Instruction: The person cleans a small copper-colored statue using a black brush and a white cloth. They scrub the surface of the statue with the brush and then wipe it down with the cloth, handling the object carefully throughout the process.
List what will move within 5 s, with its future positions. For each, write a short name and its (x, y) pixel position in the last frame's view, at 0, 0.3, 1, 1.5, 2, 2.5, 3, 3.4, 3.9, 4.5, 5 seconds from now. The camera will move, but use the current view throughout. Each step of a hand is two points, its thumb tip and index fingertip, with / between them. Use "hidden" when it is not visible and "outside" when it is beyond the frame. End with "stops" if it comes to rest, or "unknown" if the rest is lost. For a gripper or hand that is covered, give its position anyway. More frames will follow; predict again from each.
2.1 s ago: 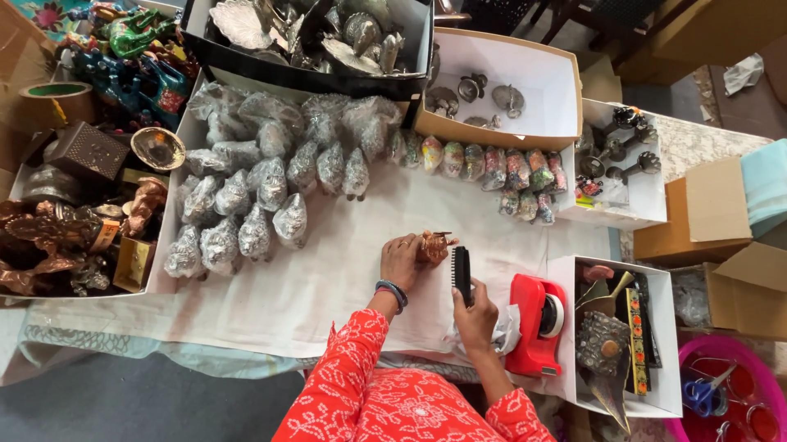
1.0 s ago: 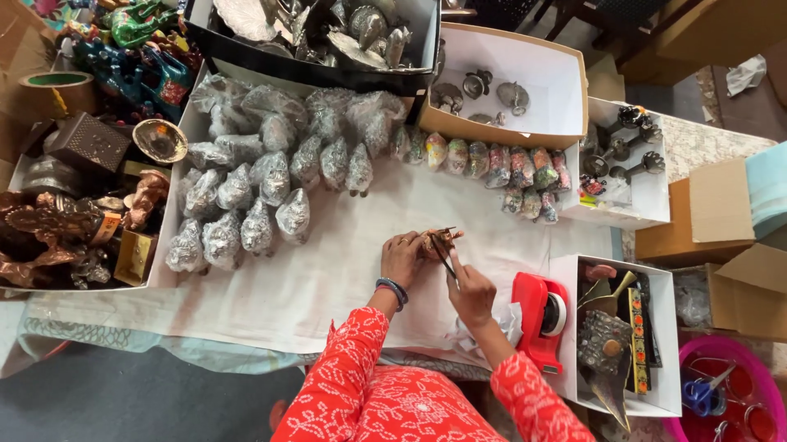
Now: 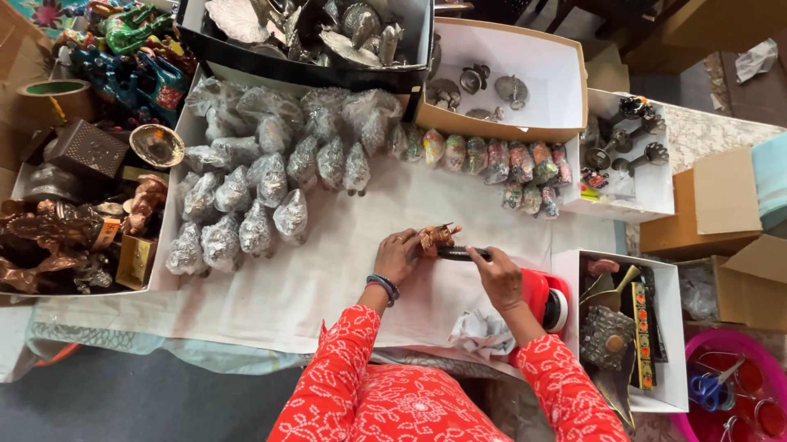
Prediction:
black brush: (462, 254) (457, 256) (461, 247) (449, 269) (446, 273) (450, 266) (452, 257) (456, 260) (446, 283) (461, 280) (443, 261)
left hand: (416, 258)/(422, 235) (416, 257)/(422, 234) (433, 264)/(429, 237) (433, 264)/(429, 239) (432, 266)/(431, 237) (433, 262)/(429, 238) (432, 264)/(430, 238) stops
right hand: (481, 258)/(468, 245) (469, 267)/(465, 252) (453, 259)/(458, 253) (444, 285)/(455, 282) (440, 285)/(460, 259) (442, 281)/(463, 255) (448, 259)/(452, 251) (454, 264)/(458, 254) (441, 288)/(451, 276) (449, 289)/(466, 271) (437, 263)/(441, 257)

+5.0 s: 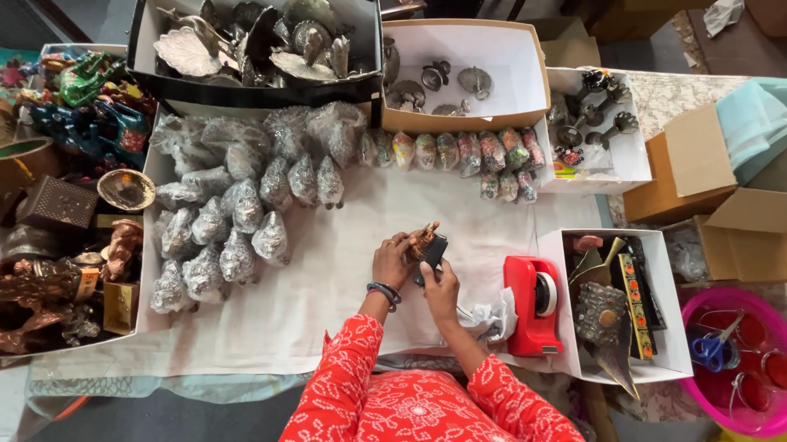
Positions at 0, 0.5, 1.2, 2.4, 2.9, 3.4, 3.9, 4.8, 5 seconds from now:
black brush: (430, 258) (437, 269) (443, 253) (460, 262) (447, 243) (444, 248) (440, 274) (451, 247) (451, 239)
right hand: (424, 260)/(429, 255) (435, 279)/(444, 265) (437, 260)/(450, 242) (454, 275)/(463, 257) (443, 248)/(447, 238) (439, 253)/(443, 243) (434, 284)/(450, 270) (446, 258)/(461, 240) (449, 251)/(462, 231)

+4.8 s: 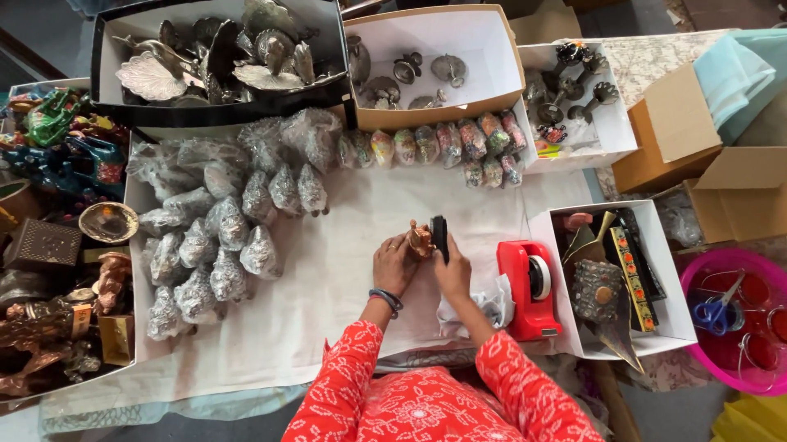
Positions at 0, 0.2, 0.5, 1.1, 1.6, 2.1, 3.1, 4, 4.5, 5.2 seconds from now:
small copper-colored statue: (419, 239) (421, 241) (423, 244) (428, 223) stops
black brush: (440, 239) (439, 231) (431, 276) (451, 222) (441, 241) (443, 243) (435, 249) (442, 230) (427, 267) (413, 246)
left hand: (419, 260)/(410, 232) (416, 264)/(411, 234) (415, 263)/(413, 235) (416, 261)/(409, 247) (409, 244)/(413, 213) (421, 240)/(423, 219) (415, 238)/(419, 228) (415, 238)/(418, 224) (388, 245)/(383, 236) (377, 265)/(381, 257)
right hand: (436, 251)/(450, 231) (438, 243)/(450, 222) (420, 289)/(438, 271) (443, 236)/(455, 213) (432, 250)/(442, 234) (436, 255)/(443, 241) (421, 259)/(440, 242) (431, 241)/(438, 229) (436, 284)/(441, 269) (423, 261)/(421, 241)

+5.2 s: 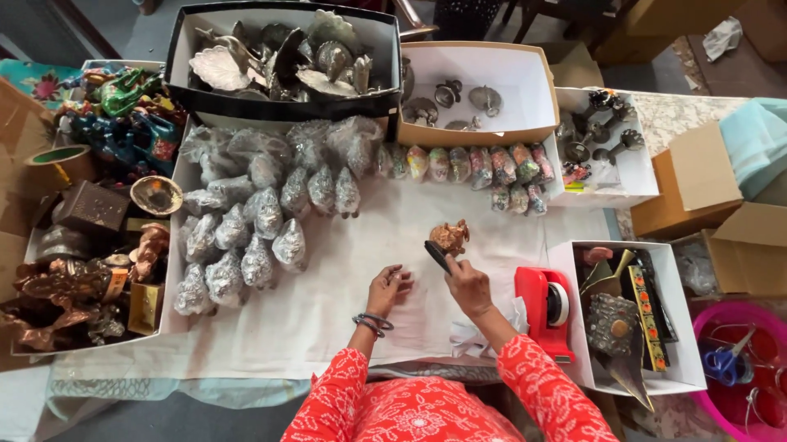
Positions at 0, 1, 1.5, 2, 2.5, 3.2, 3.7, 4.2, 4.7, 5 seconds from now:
small copper-colored statue: (449, 237) (454, 237) (458, 253) (444, 235) (433, 239) stops
black brush: (439, 258) (479, 273) (486, 275) (469, 261) (453, 252) (451, 237) (455, 267) (446, 256) (454, 269) (461, 268)
left hand: (399, 273)/(403, 266) (457, 256)/(449, 219) (463, 267)/(452, 235) (450, 255)/(443, 250) (442, 261)/(426, 249) (441, 262)/(425, 251) (441, 265)/(426, 252) stops
right hand: (447, 274)/(447, 254) (483, 285)/(482, 283) (486, 288)/(493, 279) (473, 274)/(486, 257) (451, 264)/(463, 248) (447, 245)/(459, 232) (459, 284)/(466, 261) (451, 277)/(454, 253) (459, 283)/(461, 260) (468, 279)/(467, 258)

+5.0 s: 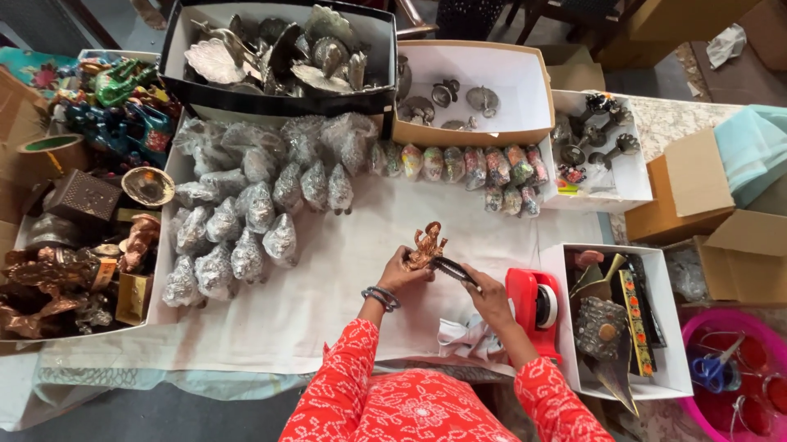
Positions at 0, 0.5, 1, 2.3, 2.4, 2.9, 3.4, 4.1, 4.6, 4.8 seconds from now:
black brush: (454, 271) (446, 269) (458, 276) (450, 284) (451, 289) (449, 281) (444, 281) (438, 240) (438, 240) (436, 233)
right hand: (461, 283)/(461, 262) (458, 279)/(454, 259) (466, 289)/(465, 267) (456, 295)/(453, 290) (456, 299)/(453, 293) (450, 286)/(450, 286) (443, 290)/(446, 290) (432, 254)/(447, 236) (432, 250)/(448, 235) (431, 244)/(444, 229)

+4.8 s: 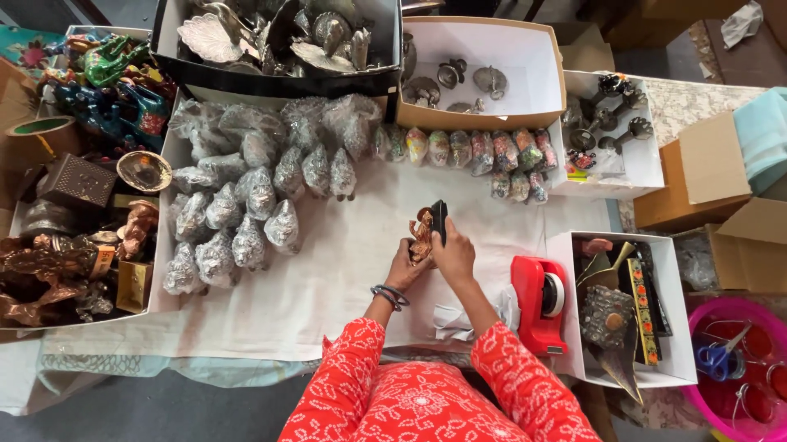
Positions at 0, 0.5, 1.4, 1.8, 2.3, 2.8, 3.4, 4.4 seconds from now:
black brush: (439, 222) (436, 238) (439, 241) (443, 229) (437, 250) (430, 230) (456, 263) (456, 261)
right hand: (434, 233)/(447, 219) (452, 260)/(452, 233) (449, 260)/(453, 239) (439, 239)/(438, 236) (435, 265)/(444, 249) (442, 249)/(444, 224) (455, 276)/(460, 263) (455, 273)/(461, 263)

